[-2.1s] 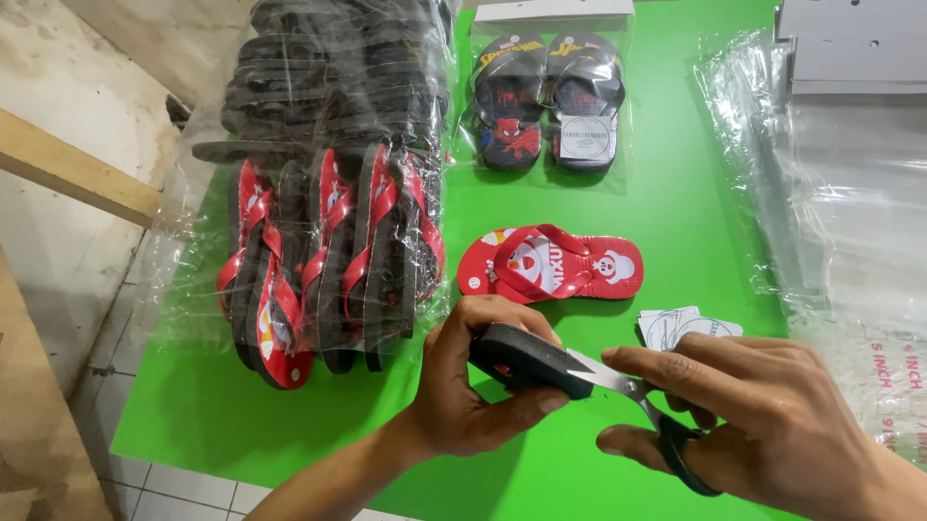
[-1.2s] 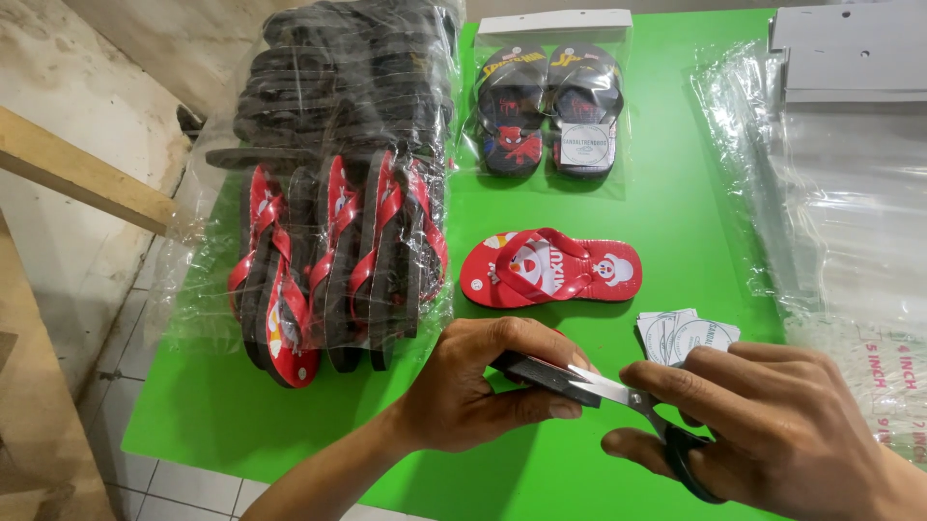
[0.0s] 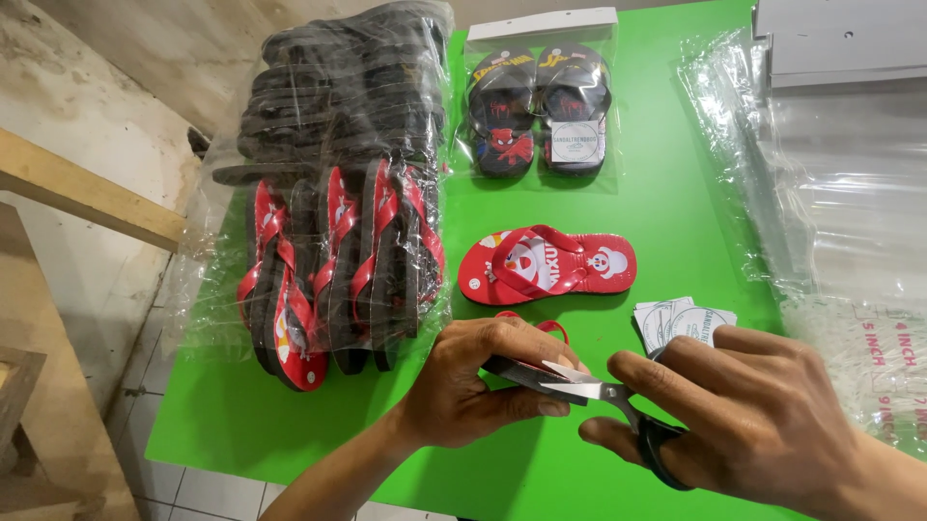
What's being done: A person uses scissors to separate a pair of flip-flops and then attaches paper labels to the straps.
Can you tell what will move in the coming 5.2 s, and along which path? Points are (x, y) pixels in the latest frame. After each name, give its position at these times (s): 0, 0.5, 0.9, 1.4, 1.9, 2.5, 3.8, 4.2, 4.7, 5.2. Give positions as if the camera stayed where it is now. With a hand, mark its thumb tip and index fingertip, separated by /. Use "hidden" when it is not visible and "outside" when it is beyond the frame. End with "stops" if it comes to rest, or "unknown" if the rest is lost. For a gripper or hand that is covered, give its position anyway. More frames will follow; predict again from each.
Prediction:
black-handled scissors: (614, 392) (616, 394) (619, 396) (618, 404) (618, 403) (622, 404) (615, 279) stops
red snowman flip-flop: (521, 370) (523, 372) (523, 373) (522, 380) (523, 381) (523, 382) (538, 255) stops
left hand: (565, 407)/(562, 365) (566, 410)/(561, 367) (566, 413)/(563, 373) (572, 425)/(571, 381) (572, 426)/(570, 382) (574, 428)/(577, 385) (574, 281)/(580, 259) stops
right hand: (583, 433)/(623, 371) (589, 425)/(627, 375) (593, 429)/(630, 374) (593, 446)/(631, 378) (592, 450)/(627, 378) (596, 448)/(634, 381) (595, 293)/(629, 259) (598, 291)/(631, 263) (594, 291)/(627, 259) (597, 294)/(633, 264)

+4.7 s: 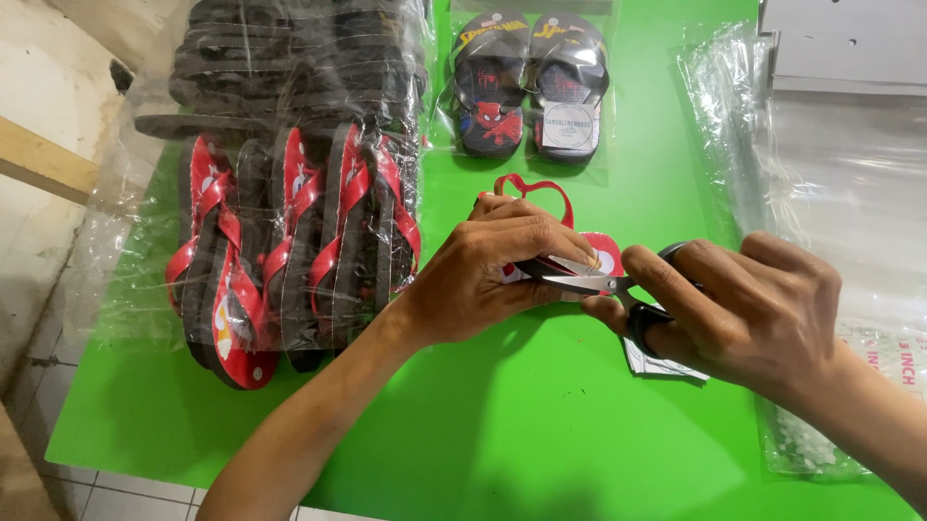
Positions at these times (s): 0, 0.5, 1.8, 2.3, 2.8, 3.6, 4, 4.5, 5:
black-handled scissors: (617, 285) (620, 286) (625, 293) (628, 293) (650, 298) (696, 294) (702, 294) (702, 296) (697, 304)
red snowman flip-flop: (533, 258) (533, 258) (538, 261) (539, 262) (555, 260) (598, 250) stops
left hand: (578, 290)/(589, 267) (581, 291)/(589, 270) (592, 302)/(602, 275) (599, 304)/(605, 277) (617, 304)/(622, 279) (621, 273)/(630, 253) (628, 271)/(637, 252) (633, 277)/(639, 257) (632, 280)/(642, 260)
right hand: (594, 299)/(633, 267) (597, 302)/(639, 273) (608, 309)/(649, 282) (612, 315)/(650, 279) (633, 311)/(675, 288) (663, 309)/(713, 290) (668, 307)/(719, 291) (667, 317)/(721, 294) (666, 332)/(716, 302)

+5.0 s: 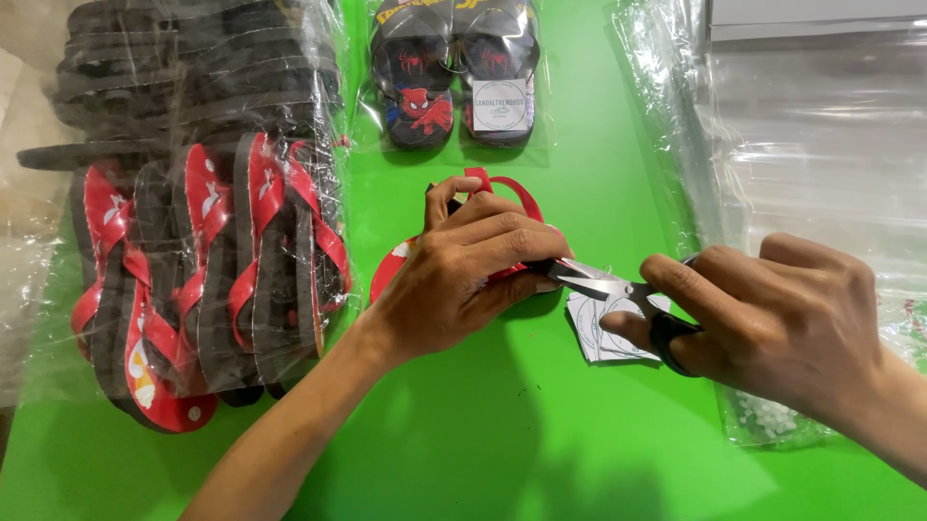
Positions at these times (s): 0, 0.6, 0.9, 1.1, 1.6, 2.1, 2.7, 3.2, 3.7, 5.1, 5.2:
left hand: (555, 278)/(566, 255) (562, 280)/(572, 259) (562, 277)/(568, 258) (561, 276)/(567, 257) (569, 280)/(564, 261) (576, 276)/(566, 256) (578, 275)/(563, 250) stops
right hand: (606, 323)/(654, 286) (611, 324)/(660, 287) (613, 318)/(661, 290) (616, 315)/(662, 290) (627, 329)/(662, 286) (634, 334)/(663, 282) (636, 327)/(664, 289) (623, 336)/(662, 289) (624, 326)/(666, 292) (613, 329)/(652, 291) (615, 328)/(651, 290)

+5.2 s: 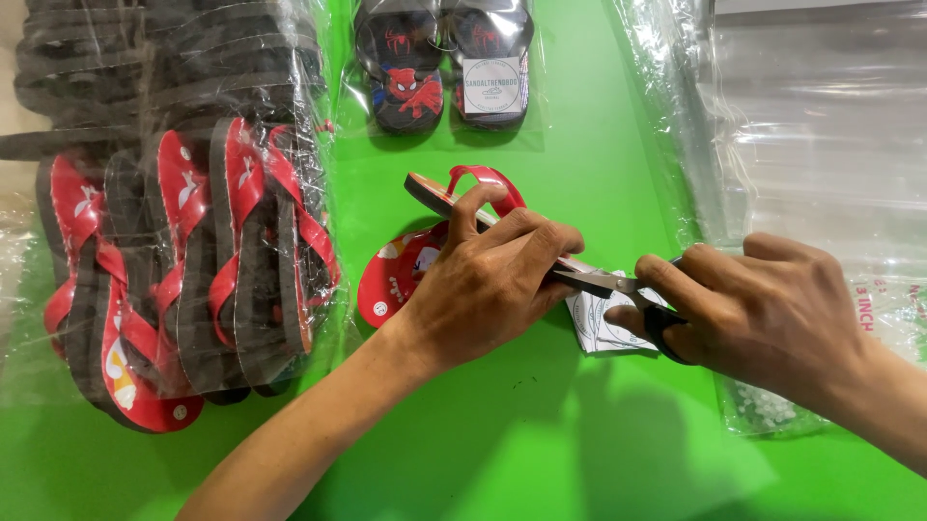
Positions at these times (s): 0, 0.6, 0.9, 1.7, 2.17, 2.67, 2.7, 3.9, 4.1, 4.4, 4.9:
black-handled scissors: (629, 285) (623, 283) (619, 282) (618, 283) (682, 242) (666, 253) (665, 254) (678, 252) (658, 255) (658, 274) (696, 204)
red snowman flip-flop: (508, 236) (510, 236) (511, 235) (514, 235) (505, 235) (494, 224) (493, 225) (473, 211) (460, 238) (415, 257) (568, 354)
left hand: (582, 265)/(571, 250) (587, 266)/(575, 243) (583, 260)/(579, 243) (574, 259)/(579, 246) (552, 258)/(552, 253) (561, 344)/(536, 365) (557, 353)/(535, 366) (501, 332)/(489, 292) (518, 382)/(529, 252) (507, 382)/(504, 289) (505, 329)/(516, 313)
right hand: (614, 320)/(652, 281) (610, 320)/(651, 276) (606, 325)/(643, 273) (612, 304)/(641, 271) (652, 316)/(667, 251) (618, 303)/(596, 273) (617, 304)/(596, 275) (615, 307)/(596, 262) (603, 314)/(575, 276) (601, 329)/(586, 266) (618, 266)/(615, 216)

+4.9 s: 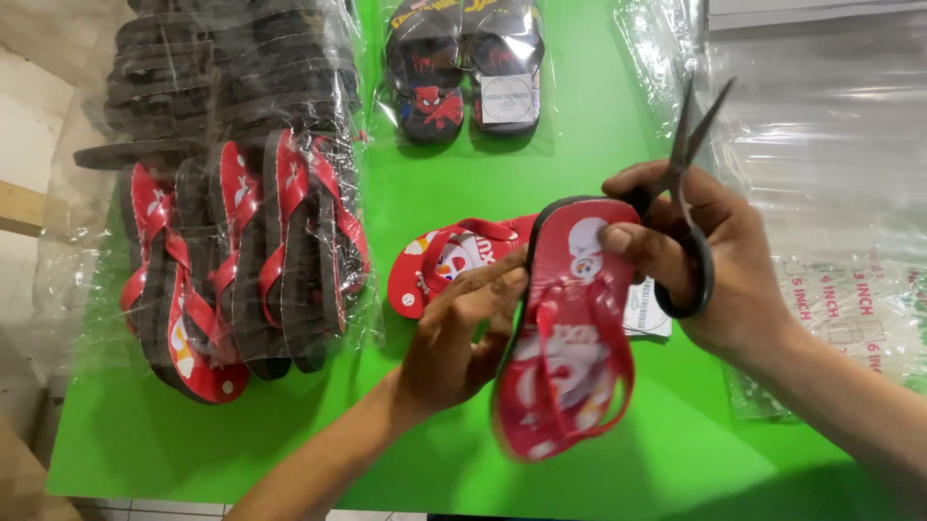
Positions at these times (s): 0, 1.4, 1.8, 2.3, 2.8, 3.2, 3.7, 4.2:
black-handled scissors: (676, 188) (597, 309) (595, 309) (603, 309) (602, 307) (645, 280) (705, 266) (712, 301)
red snowman flip-flop: (568, 326) (561, 338) (562, 340) (562, 340) (561, 341) (552, 331) (555, 315) (513, 407)
left hand: (511, 306)/(520, 289) (535, 331)/(519, 288) (535, 331)/(519, 286) (535, 331)/(522, 283) (533, 327)/(520, 282) (510, 315)/(486, 283) (481, 293)/(459, 255) (470, 428)/(438, 393)
right hand: (610, 245)/(608, 203) (591, 332)/(608, 281) (579, 349)/(620, 293) (602, 330)/(612, 288) (613, 318)/(625, 292) (644, 349)/(628, 268) (685, 310)/(660, 258) (686, 338)/(665, 281)

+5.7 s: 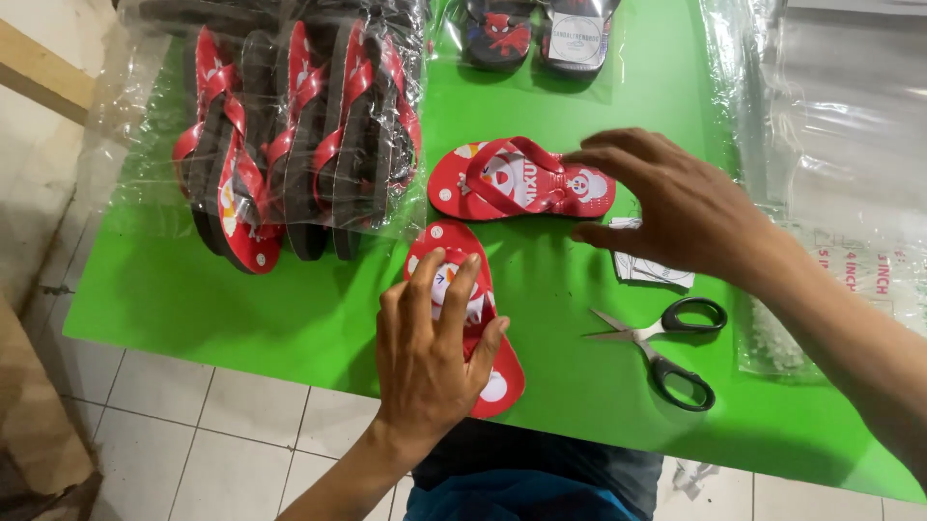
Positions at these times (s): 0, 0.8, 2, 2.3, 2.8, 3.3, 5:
red snowman flip-flop: (461, 318) (533, 158) (522, 149) (524, 165) (522, 161) (525, 156) (532, 133)
red snowman flip-flop: (521, 182) (599, 154) (597, 153) (601, 158) (595, 162) (599, 155) (610, 143)
left hand: (503, 318)/(474, 260) (567, 150)/(556, 95) (541, 143)/(529, 77) (518, 126)/(519, 86) (516, 95)/(520, 101) (521, 108)/(536, 58) (568, 223)/(579, 179)
right hand: (579, 247)/(563, 159) (641, 148)/(634, 119) (604, 145)/(593, 103) (614, 115)/(610, 118) (617, 122)/(615, 118) (607, 122)/(603, 84) (910, 22)/outside

